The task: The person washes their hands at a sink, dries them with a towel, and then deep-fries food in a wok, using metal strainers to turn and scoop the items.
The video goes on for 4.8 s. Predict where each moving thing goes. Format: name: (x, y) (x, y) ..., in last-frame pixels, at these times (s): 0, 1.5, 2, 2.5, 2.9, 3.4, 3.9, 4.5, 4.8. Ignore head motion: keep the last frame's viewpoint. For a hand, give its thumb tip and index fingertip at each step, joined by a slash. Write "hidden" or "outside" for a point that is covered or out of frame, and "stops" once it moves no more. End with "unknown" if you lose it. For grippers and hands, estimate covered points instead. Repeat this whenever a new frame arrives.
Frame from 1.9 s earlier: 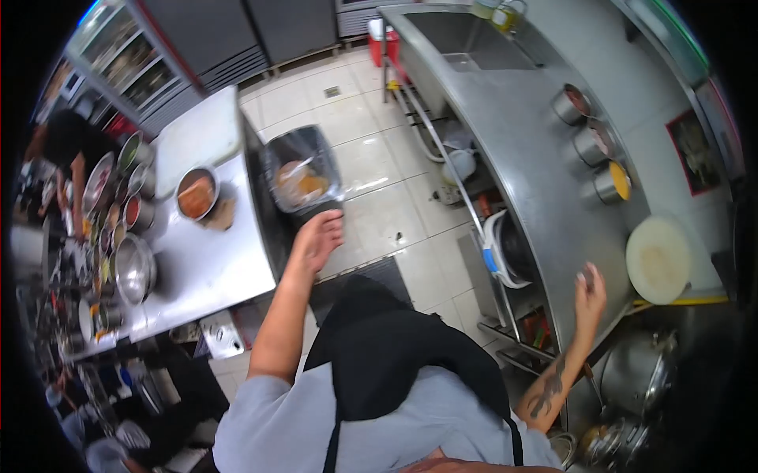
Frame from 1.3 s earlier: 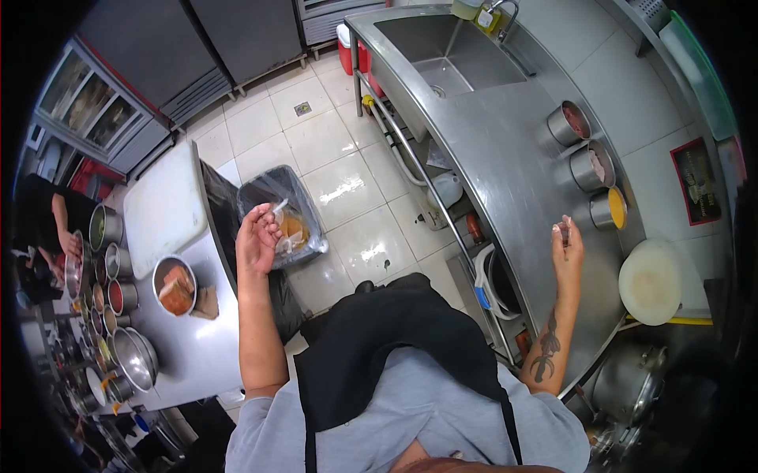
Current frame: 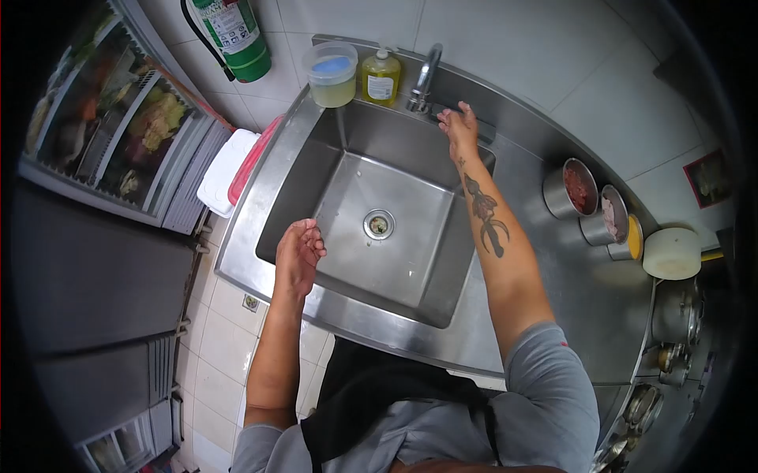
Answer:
left hand: (302, 225)/(313, 223) (386, 137)/(405, 144) (400, 144)/(408, 152) (390, 145)/(395, 140) (403, 138)/(403, 141) (415, 150)/(416, 158) (397, 127)/(401, 131) (398, 147)/(394, 149) (398, 139)/(401, 146)
right hand: (449, 111)/(458, 102) (390, 149)/(387, 154) (394, 155)/(394, 155) (396, 138)/(393, 143) (393, 148)/(390, 151) (390, 149)/(393, 147) (391, 129)/(388, 133) (401, 153)/(404, 150) (401, 142)/(400, 146)

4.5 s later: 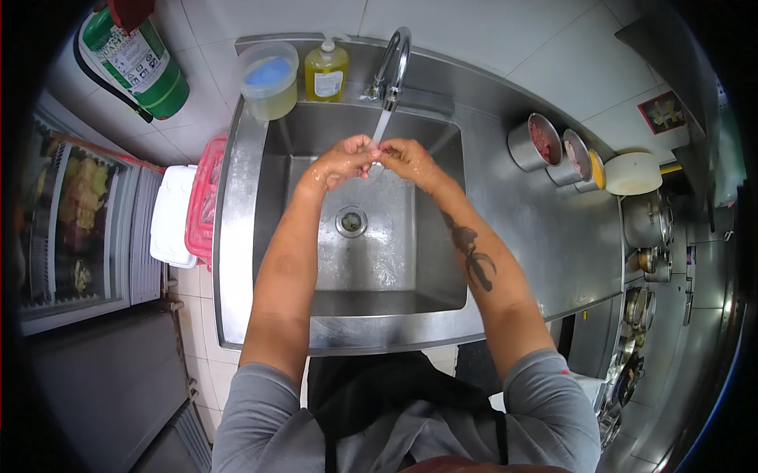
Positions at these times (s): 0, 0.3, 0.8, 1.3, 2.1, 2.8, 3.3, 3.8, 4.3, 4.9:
left hand: (381, 153)/(374, 156) (383, 147)/(384, 152) (379, 142)/(375, 138) (369, 132)/(374, 137) (376, 141)/(372, 138) (360, 111)/(362, 115) (397, 116)/(391, 120) (391, 211)/(387, 187) (604, 313)/(599, 316) (633, 386)/(630, 387)
right hand: (380, 157)/(379, 150) (383, 147)/(380, 150) (379, 127)/(366, 130) (369, 147)/(363, 144) (374, 128)/(363, 132) (365, 149)/(362, 151) (396, 157)/(392, 159) (470, 211)/(474, 203) (592, 300)/(592, 297) (629, 406)/(629, 398)

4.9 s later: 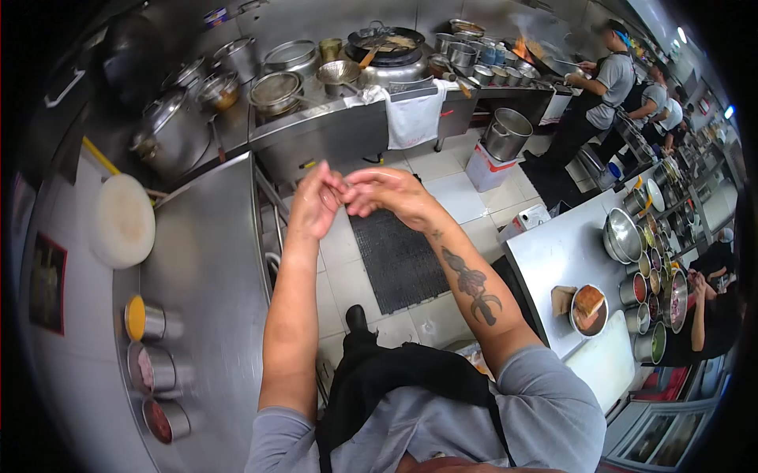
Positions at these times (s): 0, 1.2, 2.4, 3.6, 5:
fine mesh strainer with metal handle: (276, 90) (276, 90) (276, 90) (276, 90) (422, 21)
white towel: (415, 118) (415, 118) (413, 120) (413, 95) (413, 95)
left hand: (327, 167)/(331, 177) (392, 131)/(394, 129) (417, 97)/(423, 96) (323, 193)/(326, 197) (368, 59)/(361, 53)
right hand: (366, 185)/(351, 186) (494, 153)/(494, 147) (414, 86)/(413, 89) (318, 94)/(319, 100) (446, 39)/(443, 40)

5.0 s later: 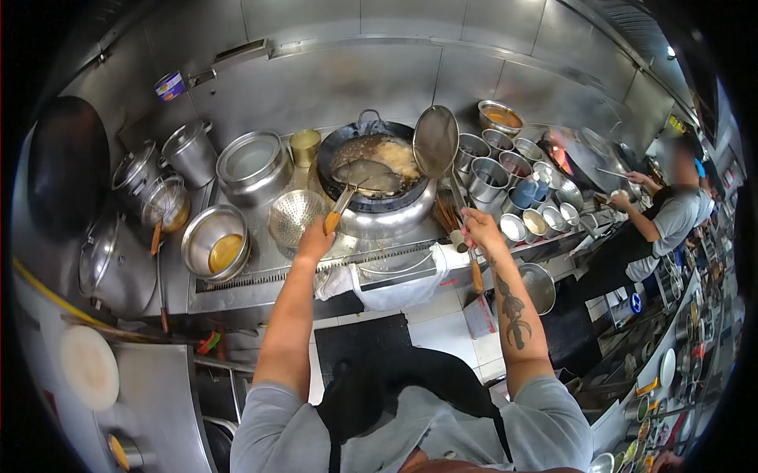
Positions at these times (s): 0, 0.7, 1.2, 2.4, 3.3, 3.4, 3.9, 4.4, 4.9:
fine mesh strainer with metal handle: (436, 141) (415, 134) (418, 153) (389, 126) (361, 123) (362, 140) (381, 128) (418, 156) (401, 149)
left hand: (329, 234)/(320, 218) (317, 226)/(313, 214) (308, 217)/(308, 210) (319, 225)/(320, 220) (326, 230)/(323, 220) (328, 234)/(324, 221) (325, 233)/(322, 222) (316, 222)/(313, 212) (316, 224)/(313, 212)
right hand: (467, 219)/(462, 212) (427, 184)/(423, 189) (445, 186)/(444, 191) (412, 177)/(411, 185) (397, 183)/(398, 185) (396, 188)/(396, 190) (413, 182)/(413, 185) (435, 196)/(434, 199) (425, 189)/(420, 189)

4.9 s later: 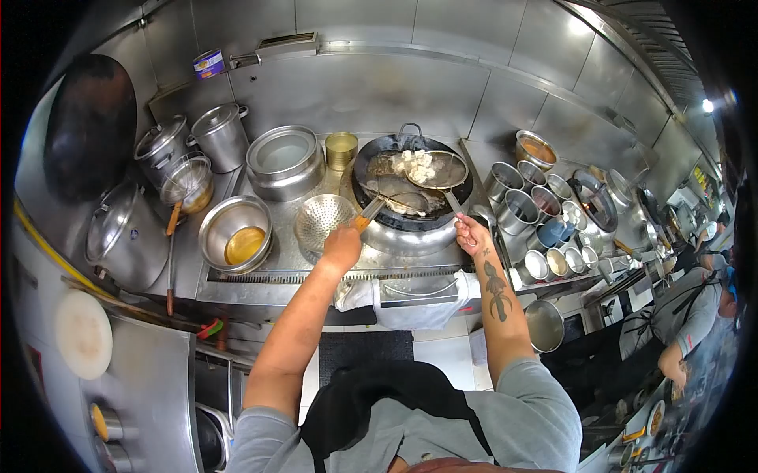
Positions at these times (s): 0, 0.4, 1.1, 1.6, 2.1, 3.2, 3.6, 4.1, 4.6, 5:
fine mesh strainer with metal handle: (441, 170) (446, 160) (424, 145) (416, 167) (407, 150) (451, 182) (458, 167) (458, 154) (460, 181) (456, 168)
right hand: (462, 217)/(458, 216) (463, 216)/(461, 223) (453, 214)/(451, 221) (458, 223)/(456, 227) (447, 211)/(446, 211) (463, 226)/(459, 226) (475, 221)/(472, 223) (476, 214)/(472, 215) (479, 227)/(475, 228) (480, 220)/(476, 222)

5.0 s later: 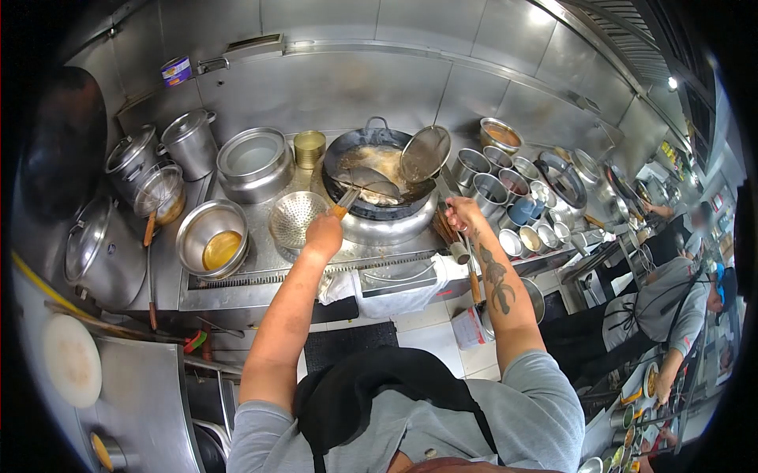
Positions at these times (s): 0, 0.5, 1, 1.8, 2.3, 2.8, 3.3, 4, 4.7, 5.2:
fine mesh strainer with metal handle: (425, 154) (429, 144) (433, 160) (355, 144) (339, 155) (345, 144) (342, 142) (329, 145) (285, 121) (388, 129)
left hand: (333, 224)/(330, 219) (330, 225)/(327, 217) (335, 232)/(331, 222) (352, 255)/(346, 236) (351, 265)/(347, 246) (336, 272)/(335, 255) (257, 353)/(252, 357) (251, 394)/(250, 396) (265, 393)/(253, 390) (358, 315)/(348, 307)
right hand: (452, 201)/(448, 204) (452, 197)/(448, 201) (457, 202)/(453, 204) (371, 180)/(368, 181) (362, 196)/(358, 197) (356, 183)/(353, 182) (351, 186)/(348, 187) (345, 184)/(342, 185) (320, 175)/(321, 175) (429, 184)/(425, 184)

